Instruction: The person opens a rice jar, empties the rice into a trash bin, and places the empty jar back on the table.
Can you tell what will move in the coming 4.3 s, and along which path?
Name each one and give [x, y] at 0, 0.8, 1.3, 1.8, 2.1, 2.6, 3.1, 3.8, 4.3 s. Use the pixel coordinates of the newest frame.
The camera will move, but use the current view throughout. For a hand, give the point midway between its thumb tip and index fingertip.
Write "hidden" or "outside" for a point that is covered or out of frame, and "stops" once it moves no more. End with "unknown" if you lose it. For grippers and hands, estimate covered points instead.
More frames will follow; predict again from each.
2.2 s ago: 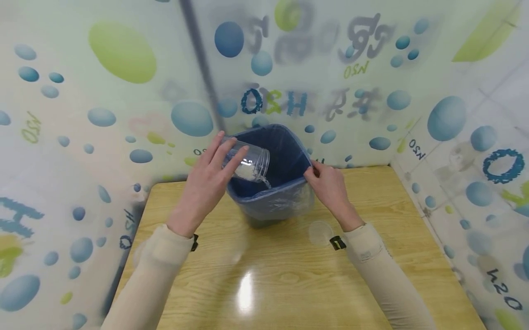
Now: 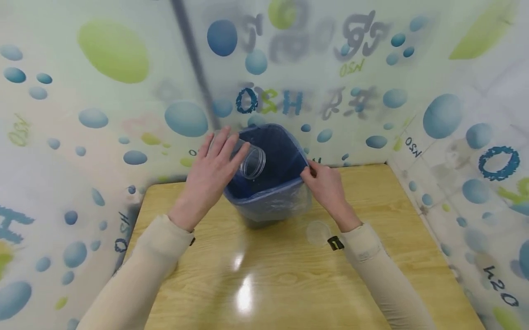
clear plastic rice jar: [246, 159] [240, 159] [235, 165] [219, 174] [207, 185] [201, 214] [233, 235] [256, 244] [262, 244]
left hand: [234, 155] [230, 161] [224, 169] [210, 179] [202, 188] [201, 215] [231, 236] [249, 246] [258, 245]
right hand: [302, 169] [300, 169] [301, 164] [300, 163] [300, 162] [300, 160] [314, 159] [330, 179] [324, 202]

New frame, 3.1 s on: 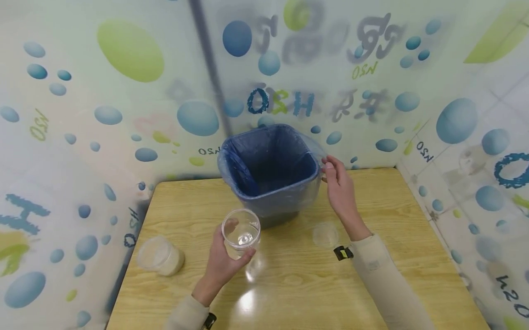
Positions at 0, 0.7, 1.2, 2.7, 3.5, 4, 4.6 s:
clear plastic rice jar: [241, 234] [264, 244] [269, 244] [290, 244] stops
left hand: [239, 235] [257, 245] [265, 245] [286, 246] [260, 244] [207, 233] [150, 227]
right hand: [324, 160] [340, 181] [332, 204] [331, 217] [336, 210] [343, 205] [347, 201]

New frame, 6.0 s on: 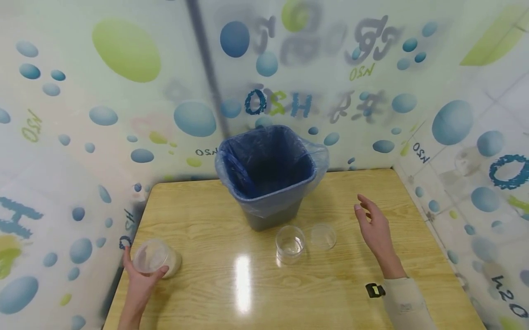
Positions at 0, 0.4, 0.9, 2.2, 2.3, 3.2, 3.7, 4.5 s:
clear plastic rice jar: [159, 258] [158, 258] [161, 255] [205, 238] [213, 238] [261, 237] [277, 235] [280, 235]
clear round jar lid: [150, 256] [151, 255] [157, 250] [205, 234] [214, 233] [266, 232] [283, 230] [289, 227]
left hand: [142, 256] [155, 257] [159, 251] [206, 238] [212, 238] [258, 238] [272, 236] [277, 235]
right hand: [353, 201] [354, 202] [357, 201] [354, 200] [353, 200] [321, 206] [300, 210] [279, 221]

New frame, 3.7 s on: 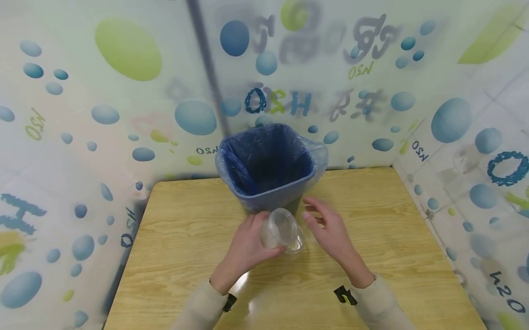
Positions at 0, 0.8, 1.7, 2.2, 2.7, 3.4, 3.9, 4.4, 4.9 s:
right hand: [300, 207] [278, 218] [277, 212] [279, 217] [278, 221] stops

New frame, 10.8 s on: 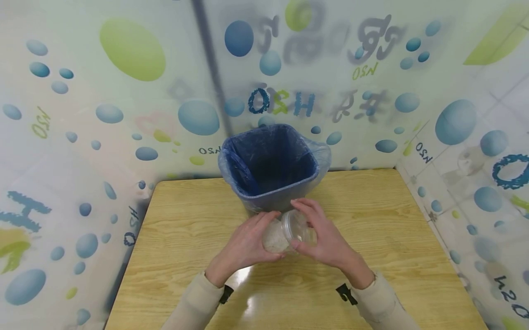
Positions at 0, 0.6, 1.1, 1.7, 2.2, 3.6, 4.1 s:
clear round jar lid: [296, 226] [296, 225] [295, 229] [296, 227] [295, 228] [297, 229] [322, 215]
left hand: [277, 235] [277, 234] [277, 236] [277, 235] [276, 236] [273, 234] [267, 232]
right hand: [285, 223] [284, 221] [284, 231] [285, 223] [284, 227] [291, 223] [316, 213]

